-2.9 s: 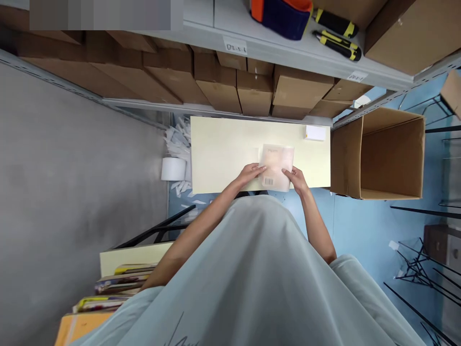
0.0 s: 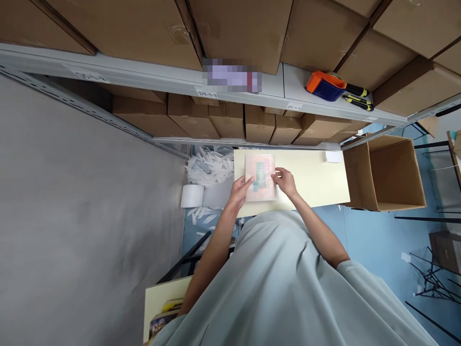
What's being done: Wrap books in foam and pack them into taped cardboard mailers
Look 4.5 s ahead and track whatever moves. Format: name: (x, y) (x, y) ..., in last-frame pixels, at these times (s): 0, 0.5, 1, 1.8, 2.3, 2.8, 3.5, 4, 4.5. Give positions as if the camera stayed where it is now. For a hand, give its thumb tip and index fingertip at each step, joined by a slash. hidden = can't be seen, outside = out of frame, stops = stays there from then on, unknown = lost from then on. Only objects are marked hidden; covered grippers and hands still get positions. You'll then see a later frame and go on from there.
pink book in white foam sleeve: (261, 177) (251, 172) (248, 167) (252, 165) stops
left hand: (255, 177)/(253, 177) (244, 171)/(245, 172) (241, 165)/(238, 165) (250, 171)/(247, 170) (262, 212)/(261, 210) (259, 343)/(259, 321) outside outside outside
right hand: (271, 175)/(272, 171) (261, 169)/(263, 165) (257, 160)/(257, 160) (266, 168)/(267, 167) (273, 204)/(267, 201) (270, 295)/(261, 283) outside outside outside

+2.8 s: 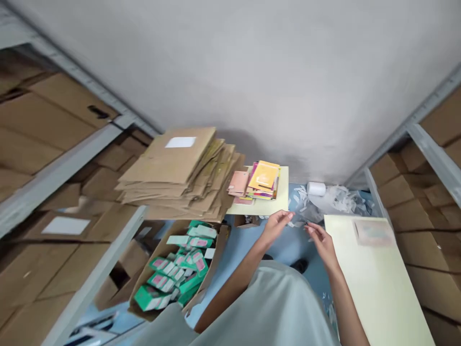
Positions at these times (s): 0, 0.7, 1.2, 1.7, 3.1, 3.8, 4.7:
small cardboard mailer box with white label: (171, 156) (171, 156) (177, 158) (180, 171) (369, 275) (374, 312) (388, 313)
left hand: (292, 215)/(292, 218) (134, 202)/(145, 193) (138, 193)/(148, 187) (124, 192)/(139, 190) (359, 248)/(358, 240) (387, 269)/(376, 262) (403, 288)/(396, 285)
right hand: (308, 228)/(306, 224) (166, 196)/(182, 196) (144, 185)/(167, 192) (134, 205)/(159, 217) outside outside outside

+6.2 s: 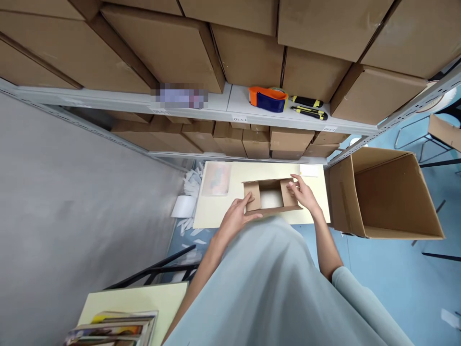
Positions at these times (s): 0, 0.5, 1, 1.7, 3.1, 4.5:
small cardboard mailer box with white label: (272, 196) (271, 194) (268, 192) (261, 189) stops
left hand: (260, 214)/(254, 193) (254, 198)/(249, 189) (247, 190)/(247, 187) (250, 181)/(243, 183) (250, 180)/(242, 172) (250, 181)/(243, 172)
right hand: (291, 182)/(289, 176) (291, 191)/(290, 187) (291, 190)/(290, 184) (277, 181)/(280, 180) (278, 180)/(280, 172) (278, 180)/(281, 172)

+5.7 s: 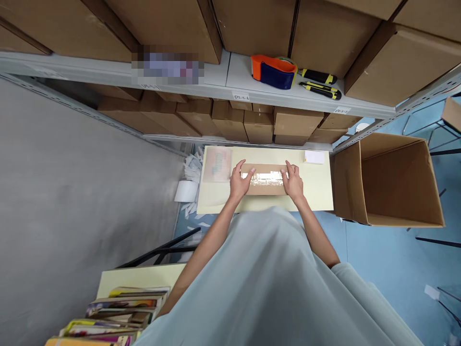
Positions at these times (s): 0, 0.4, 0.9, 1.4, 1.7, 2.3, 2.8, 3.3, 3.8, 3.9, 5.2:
orange and blue tape dispenser: (274, 72) (274, 72) (270, 74) (268, 74) (276, 141) (277, 185) (268, 195) (262, 208) (256, 205) (257, 205) (271, 172)
left hand: (252, 168)/(245, 159) (251, 165)/(244, 156) (258, 105)/(254, 94) (261, 120)/(260, 110) (261, 162)/(260, 156) (260, 198)/(258, 190) (235, 182)/(240, 176) (230, 196)/(234, 200) (224, 193)/(230, 199) (225, 191)/(231, 198) (234, 174)/(236, 177)
right hand: (283, 169)/(285, 160) (280, 166)/(284, 158) (275, 82)/(277, 66) (277, 87)/(277, 75) (274, 153)/(274, 146) (262, 193)/(261, 189) (255, 206)/(259, 196) (252, 222)/(257, 212) (242, 214)/(259, 215) (241, 212)/(259, 214) (253, 173)/(275, 176)

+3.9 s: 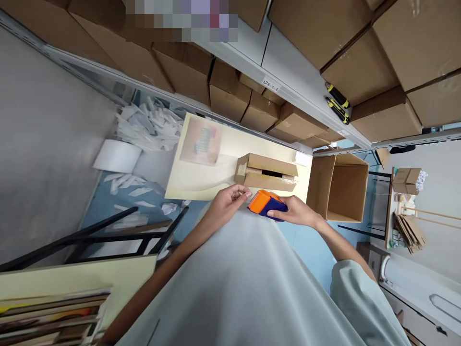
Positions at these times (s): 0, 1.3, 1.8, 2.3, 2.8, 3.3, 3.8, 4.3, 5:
small cardboard mailer box with white label: (267, 173) (267, 173) (267, 173) (267, 173) (269, 172) (267, 171) (265, 172) (273, 173) (283, 175)
orange and blue tape dispenser: (267, 204) (280, 172) (281, 173) (280, 175) (294, 176) (327, 179) (304, 180) (309, 177) (315, 73)
left hand: (255, 192)/(250, 196) (241, 166)/(238, 169) (239, 166)/(236, 163) (251, 164)/(250, 162) (256, 161)/(253, 167) (254, 162)/(249, 171) (252, 163)/(248, 169) (264, 164)/(251, 152) (313, 111)/(315, 90)
right hand: (266, 213)/(276, 215) (277, 176)/(291, 181) (275, 179)/(289, 182) (274, 181)/(285, 183) (291, 183)/(296, 185) (328, 184)/(326, 184) (302, 183)/(304, 183) (306, 180)/(308, 181) (318, 92)/(315, 86)

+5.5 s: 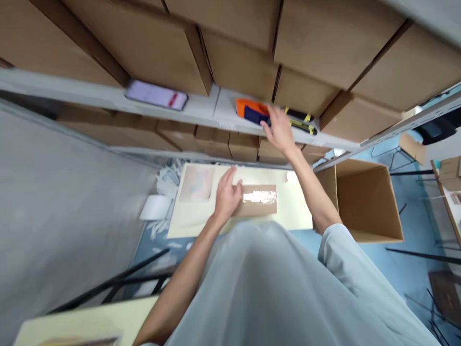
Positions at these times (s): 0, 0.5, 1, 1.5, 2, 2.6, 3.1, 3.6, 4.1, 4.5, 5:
small cardboard mailer box with white label: (255, 200) (255, 200) (250, 199) (251, 199) (250, 199) (252, 201) (264, 183) (259, 196) (258, 189) (256, 196) (258, 194)
left hand: (239, 182)/(237, 169) (225, 211)/(213, 201) (230, 196)/(229, 196) (250, 197)/(238, 184) (255, 196)/(241, 182) (226, 194)/(227, 193) unknown
right hand: (262, 125)/(265, 112) (280, 201)/(284, 187) (274, 195)/(276, 186) (257, 198)/(261, 184) (256, 195)/(264, 181) (273, 194)/(275, 193) (288, 201)/(289, 201) (280, 199)/(281, 199) (290, 192)/(282, 191) unknown

